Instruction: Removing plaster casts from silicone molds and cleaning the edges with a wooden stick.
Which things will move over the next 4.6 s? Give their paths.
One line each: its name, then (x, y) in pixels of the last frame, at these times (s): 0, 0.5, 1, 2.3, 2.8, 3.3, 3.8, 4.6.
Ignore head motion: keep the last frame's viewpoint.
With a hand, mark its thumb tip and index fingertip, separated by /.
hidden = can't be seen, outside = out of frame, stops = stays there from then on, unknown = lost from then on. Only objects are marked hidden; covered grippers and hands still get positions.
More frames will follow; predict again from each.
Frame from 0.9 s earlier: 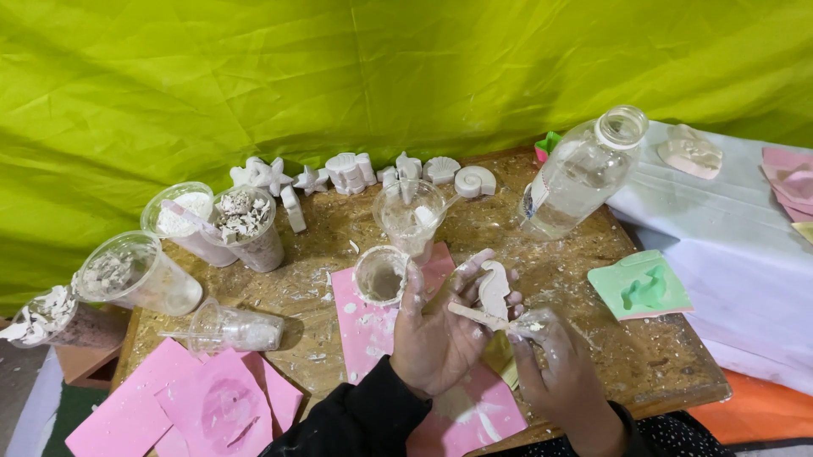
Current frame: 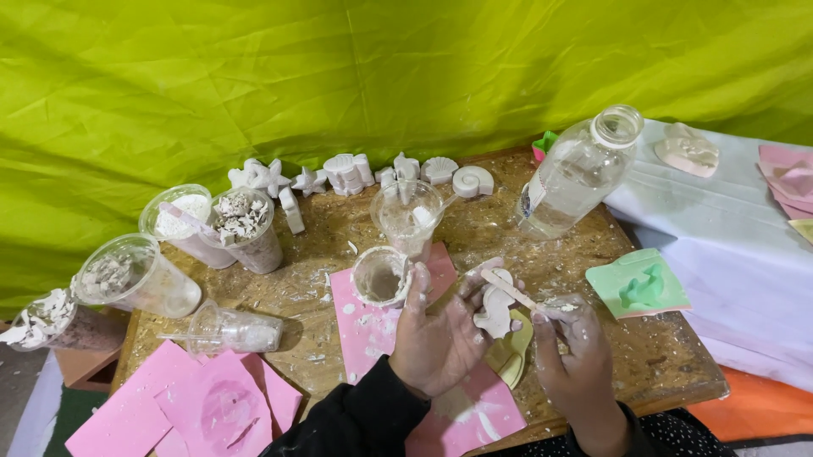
white plaster seahorse cast: (495, 305) (500, 311) (498, 307) (486, 294) (501, 298) (521, 339) (522, 309) (520, 306)
flat wooden stick: (518, 296) (518, 299) (542, 304) hidden (578, 306) (566, 297) (590, 285) (508, 303)
left hand: (423, 266)/(506, 269) (430, 271)/(499, 278) (456, 287)/(496, 273) (443, 278)/(483, 261) (483, 307)/(494, 266) (511, 344)/(513, 278) (506, 329)/(506, 272) (501, 319)/(505, 274)
right hand: (537, 323)/(538, 316) (539, 329)/(549, 314) (540, 326)/(554, 306) (549, 328)/(545, 317) (556, 326)/(552, 322) (539, 319)/(532, 316) (557, 306)/(555, 302) (539, 347)/(539, 335)

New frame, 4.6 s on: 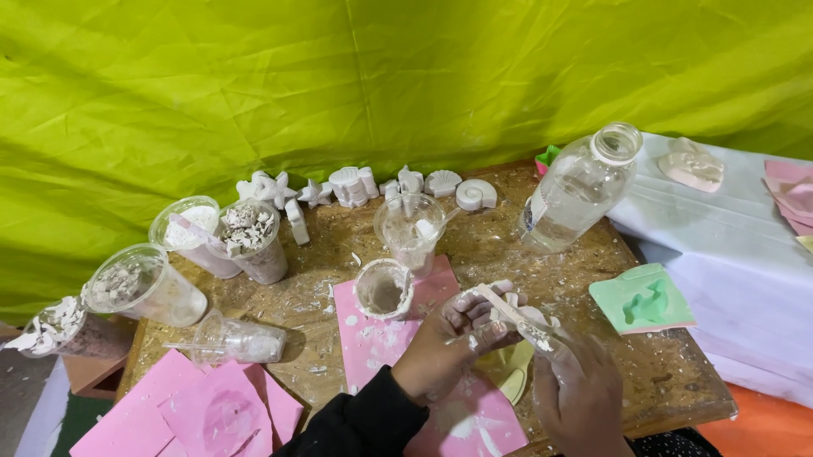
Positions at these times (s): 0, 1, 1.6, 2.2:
left hand: (504, 331)/(508, 286) (495, 319)/(505, 304) (494, 319)/(504, 288) (494, 319)/(503, 311)
right hand: (543, 360)/(542, 348) (563, 350)/(561, 336) (541, 356)/(544, 349) (551, 347)/(554, 338)

